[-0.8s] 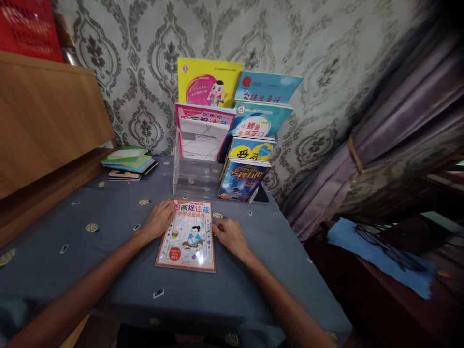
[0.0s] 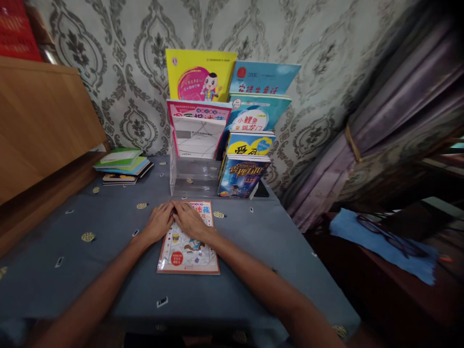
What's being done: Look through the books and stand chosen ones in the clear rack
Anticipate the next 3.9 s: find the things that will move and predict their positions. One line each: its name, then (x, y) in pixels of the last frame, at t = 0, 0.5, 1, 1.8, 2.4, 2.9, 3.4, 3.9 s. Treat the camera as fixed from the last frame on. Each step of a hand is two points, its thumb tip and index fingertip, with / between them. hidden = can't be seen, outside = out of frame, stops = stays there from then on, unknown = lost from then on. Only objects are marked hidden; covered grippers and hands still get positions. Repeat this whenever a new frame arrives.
orange-bordered picture puzzle book: (189, 237) (189, 237) (189, 236) (189, 235) (188, 234) (190, 234) (189, 231) (189, 226)
left hand: (172, 215)/(177, 209) (174, 213)/(178, 205) (174, 213)/(177, 205) (204, 213)/(208, 207) (209, 226)/(215, 223) (213, 279)/(221, 256) (211, 269)/(218, 250) (210, 263)/(217, 246)
right hand: (173, 214)/(170, 203) (185, 214)/(181, 206) (209, 211)/(203, 204) (213, 203)/(208, 195) (211, 205)/(205, 200) (209, 206)/(205, 201) (209, 208)/(203, 203) (207, 211)/(203, 204)

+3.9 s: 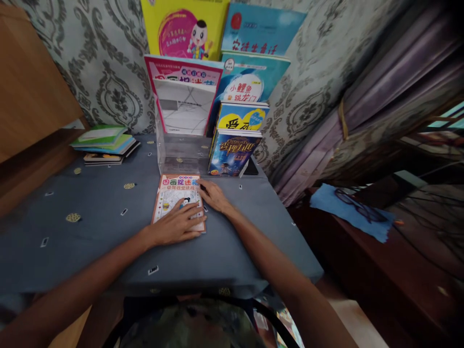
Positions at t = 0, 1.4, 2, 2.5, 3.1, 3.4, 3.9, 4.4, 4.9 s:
left hand: (199, 235)/(207, 220) (166, 198)/(174, 192) (151, 188)/(164, 183) (139, 224)/(157, 219) (152, 239)/(172, 235) (183, 238)/(202, 236) (197, 235)/(210, 233) (195, 225)/(205, 219) (169, 192)/(170, 182)
right hand: (197, 189)/(193, 182) (198, 227)/(189, 214) (194, 234)/(189, 215) (194, 233)/(189, 215) (193, 234)/(190, 214) (193, 240)/(191, 206) (193, 207)/(189, 197) (191, 190)/(190, 180) (189, 205)/(191, 192)

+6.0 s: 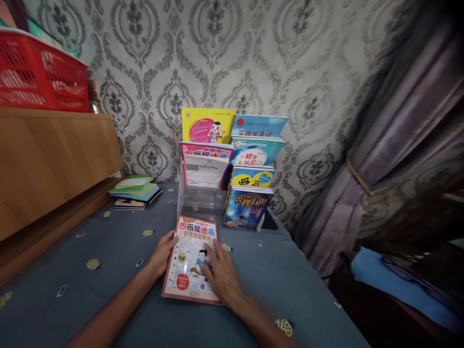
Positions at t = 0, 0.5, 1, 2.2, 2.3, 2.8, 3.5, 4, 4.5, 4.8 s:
orange-bordered picture puzzle book: (193, 258) (192, 253) (195, 234) (196, 229) (196, 229) (193, 231) (188, 254) (192, 235) (198, 214) (199, 214)
left hand: (182, 237)/(181, 232) (179, 232)/(178, 226) (168, 226)/(168, 216) (183, 240)/(176, 238) (183, 241)/(176, 237) (181, 241)/(176, 236) (178, 243)/(171, 227) (177, 239)/(178, 237) (183, 225)/(181, 227) (187, 212)/(184, 216)
right hand: (203, 262)/(203, 245) (210, 250)/(209, 238) (219, 246)/(212, 235) (217, 250)/(214, 254) (218, 250)/(214, 254) (220, 251)/(212, 248) (224, 252)/(217, 236) (221, 251)/(214, 236) (217, 233)/(209, 226) (216, 219)/(210, 218)

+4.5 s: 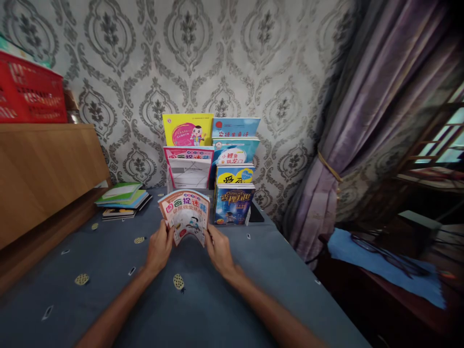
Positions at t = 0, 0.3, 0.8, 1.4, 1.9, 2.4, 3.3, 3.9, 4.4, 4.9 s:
orange-bordered picture puzzle book: (186, 215) (189, 215) (190, 203) (189, 189) (190, 171) (188, 151) (186, 148) (189, 164) stops
left hand: (173, 227)/(171, 230) (176, 214)/(174, 219) (177, 203)/(176, 207) (174, 188)/(173, 192) (173, 172)/(173, 175) (169, 157)/(170, 160) (169, 155)/(169, 156) (171, 168)/(171, 169) stops
right hand: (206, 231)/(198, 225) (204, 218)/(199, 218) (207, 206)/(203, 211) (208, 191)/(204, 196) (209, 172)/(207, 178) (208, 160)/(204, 161) (209, 159)/(205, 162) (211, 161)/(205, 153) (209, 164)/(207, 151) (209, 165)/(210, 147)

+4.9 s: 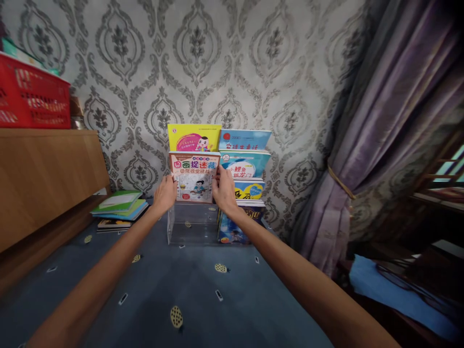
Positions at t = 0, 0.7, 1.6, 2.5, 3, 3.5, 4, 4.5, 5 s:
left hand: (176, 183)/(173, 181) (177, 165)/(175, 145) (176, 163)/(175, 146) (174, 171)/(173, 158) (174, 175)/(177, 165) (171, 177)/(177, 170) (172, 175)/(174, 173) (172, 178)/(172, 171) (136, 216)/(136, 209)
right hand: (215, 179)/(216, 160) (214, 166)/(207, 146) (214, 166)/(207, 145) (213, 176)/(208, 163) (211, 180)/(207, 169) (209, 183)/(206, 175) (209, 189)/(205, 179) (208, 202)/(202, 191) (186, 278)/(177, 269)

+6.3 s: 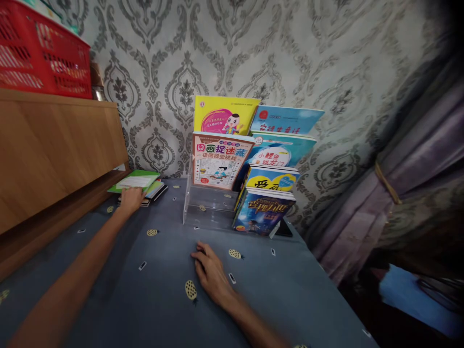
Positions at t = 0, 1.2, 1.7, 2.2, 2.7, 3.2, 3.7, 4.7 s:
thin green book with white panel: (136, 182) (135, 198) (143, 245) (143, 251) (192, 289) (198, 276) stops
left hand: (145, 192)/(141, 195) (140, 214)/(141, 211) (165, 253)/(152, 258) (141, 235)/(139, 223) (166, 254)/(161, 252) (170, 256)/(165, 257) (195, 256)/(201, 248) (176, 250)/(180, 240)
right hand: (198, 261)/(189, 256) (197, 263)/(187, 255) (196, 263)/(187, 256) (196, 262)/(188, 257) (183, 291)/(170, 282) (186, 319)/(179, 285) (196, 275)/(194, 255) (211, 267)/(216, 247)

